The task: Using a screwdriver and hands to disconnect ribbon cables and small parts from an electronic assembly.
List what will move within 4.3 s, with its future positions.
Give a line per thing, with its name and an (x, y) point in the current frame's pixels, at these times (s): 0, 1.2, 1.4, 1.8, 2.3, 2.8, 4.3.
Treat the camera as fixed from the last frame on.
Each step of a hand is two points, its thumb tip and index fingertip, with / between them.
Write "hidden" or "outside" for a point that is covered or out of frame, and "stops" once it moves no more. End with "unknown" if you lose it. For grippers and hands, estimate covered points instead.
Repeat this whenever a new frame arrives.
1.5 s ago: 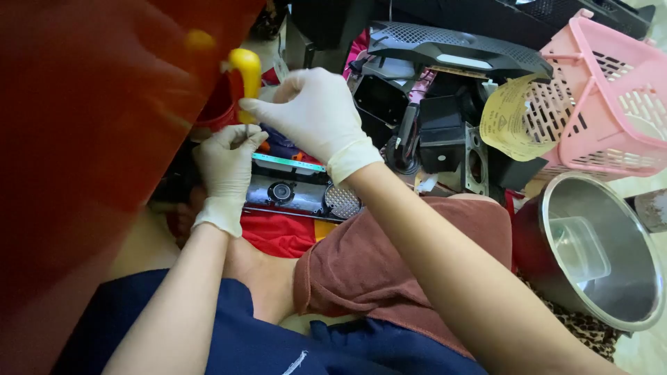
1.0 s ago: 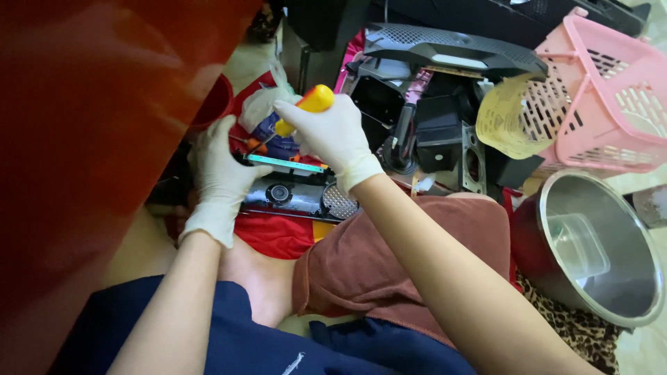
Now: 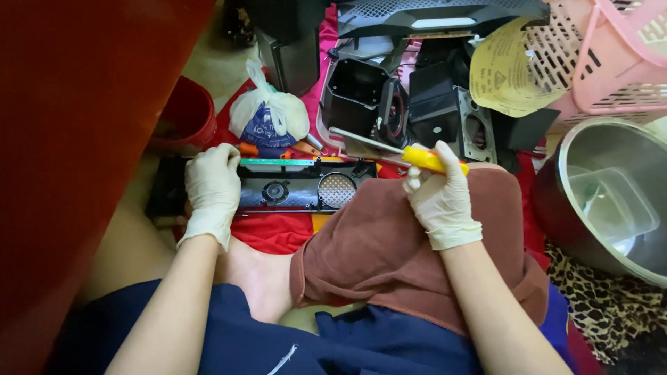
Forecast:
left hand: (239, 159)/(238, 159) (241, 157)/(240, 154) (242, 156)/(239, 155) (244, 155)/(236, 156) (247, 155)/(235, 156) (241, 152)/(241, 152) (280, 157)/(270, 135)
right hand: (445, 137)/(425, 142) (442, 142)/(420, 145) (442, 141)/(420, 143) (438, 143)/(416, 145) (440, 142)/(423, 146) (438, 146)/(420, 148) (437, 147)/(413, 148)

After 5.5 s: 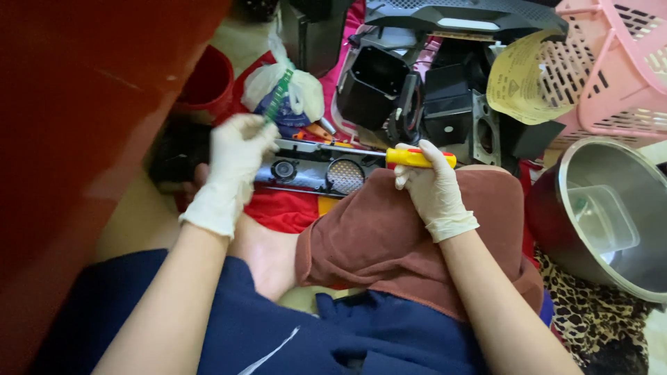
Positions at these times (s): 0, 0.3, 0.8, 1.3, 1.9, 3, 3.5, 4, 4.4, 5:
yellow-handled screwdriver: (393, 156) (371, 172) (366, 162) stops
narrow green circuit board strip: (275, 102) (302, 159) (317, 155) (340, 170) (403, 184) (422, 215) (382, 183) (393, 204) (383, 197) (364, 152)
brown towel: (412, 242) (412, 242) (412, 242) (418, 248) (450, 236) (449, 241) (440, 240) stops
left hand: (280, 127)/(268, 123) (293, 173)/(290, 176) (303, 162)/(306, 182) (330, 174)/(335, 196) (393, 197)/(398, 214) (411, 214)/(403, 238) (376, 186)/(376, 203) (383, 204)/(380, 217) (374, 194)/(375, 217) (361, 167)/(375, 177)
right hand: (426, 134)/(403, 139) (388, 147)/(381, 166) (385, 161)/(386, 161) (391, 197)/(395, 188) (392, 190)/(395, 187) (428, 169)/(414, 161) (426, 177)/(429, 162) (429, 170)/(427, 161) (434, 166)/(428, 160) (430, 157)/(417, 160)

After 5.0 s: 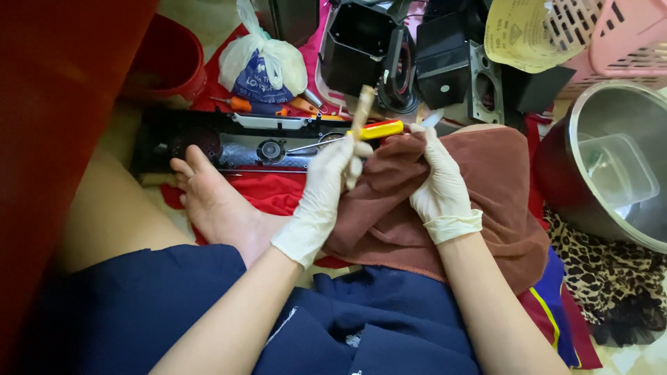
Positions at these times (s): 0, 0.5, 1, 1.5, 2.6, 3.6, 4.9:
narrow green circuit board strip: (357, 123) (334, 124) (362, 138) (374, 152) (356, 144) (358, 166) (381, 149)
left hand: (350, 139)/(369, 148) (332, 128)/(338, 127) (354, 151)/(357, 151) (357, 167)/(366, 162) (343, 154)/(349, 152) (356, 155)/(358, 154) (370, 162)/(374, 164)
right hand: (424, 121)/(411, 125) (397, 136)/(389, 135) (373, 155)/(372, 172) (381, 149)/(380, 165) (400, 131)/(388, 146) (376, 140)/(374, 155) (394, 136)/(384, 147)

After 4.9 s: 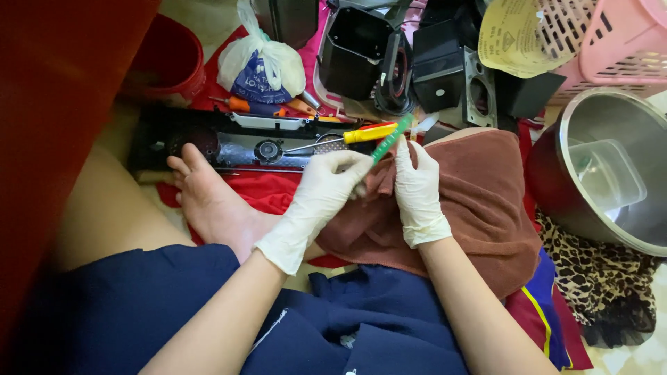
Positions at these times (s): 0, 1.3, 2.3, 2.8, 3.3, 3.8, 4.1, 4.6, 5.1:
narrow green circuit board strip: (380, 149) (356, 144) (350, 133) (381, 108) (371, 107) (330, 169) (314, 190) (321, 151) (346, 138)
brown towel: (450, 203) (448, 204) (451, 201) (455, 203) (456, 202) (451, 202) (451, 203) (460, 203) (477, 206)
left hand: (369, 162)/(373, 163) (362, 157)/(354, 151) (357, 146)/(350, 141) (377, 129)/(373, 121) (352, 112)/(352, 113) (341, 145)/(341, 182) (349, 168)/(345, 187) (331, 143)/(333, 155) (350, 140)/(352, 155)
right hand: (393, 136)/(383, 146) (372, 140)/(367, 155) (357, 150)/(358, 157) (348, 167)/(359, 144) (358, 157)/(365, 145) (353, 172)/(349, 161) (352, 170)/(349, 152) (388, 135)/(385, 112) (397, 139)/(397, 116)

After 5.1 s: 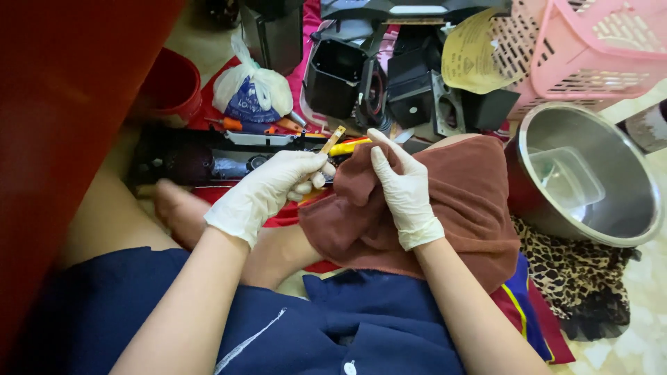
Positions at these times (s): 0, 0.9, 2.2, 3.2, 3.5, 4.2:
narrow green circuit board strip: (324, 152) hidden (338, 172) (332, 179) hidden hidden
brown towel: (440, 205) (435, 212) (420, 201) (420, 200) (422, 199) (426, 200)
left hand: (328, 154)/(330, 167) (340, 176)/(342, 185) (343, 174)/(342, 171) (334, 172)/(341, 177) (335, 181)/(338, 182) (337, 160)/(339, 171)
right hand: (368, 151)/(367, 131) (338, 170)/(338, 145) (364, 143)/(350, 136) (352, 149)/(359, 142) (341, 155)/(351, 147) (380, 139)/(373, 138)

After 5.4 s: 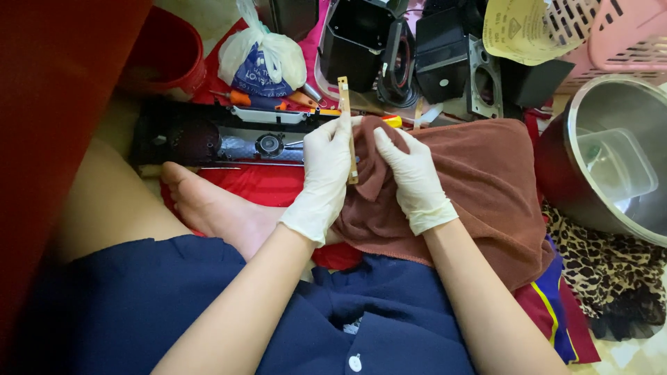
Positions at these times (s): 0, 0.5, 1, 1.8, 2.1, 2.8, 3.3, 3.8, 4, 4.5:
narrow green circuit board strip: (348, 130) (343, 109) (370, 124) (375, 111) (373, 120) (361, 127) (336, 110) (347, 106) (349, 103) hidden
left hand: (351, 113)/(365, 116) (346, 115)/(358, 124) (365, 111)/(379, 99) (362, 111)/(360, 122) (366, 128)/(358, 121) (345, 135)/(350, 127) (324, 119)/(334, 115) (332, 116)/(345, 110) (333, 118)/(346, 107) (359, 145)/(370, 131)
right hand: (372, 132)/(373, 128) (364, 135)/(369, 126) (371, 132)/(376, 118) (365, 137)/(380, 123) (365, 139)/(378, 125) (353, 153)/(361, 141) (364, 132)/(369, 121) (405, 112)/(387, 121) (389, 118)/(390, 111) (384, 124)/(391, 122)

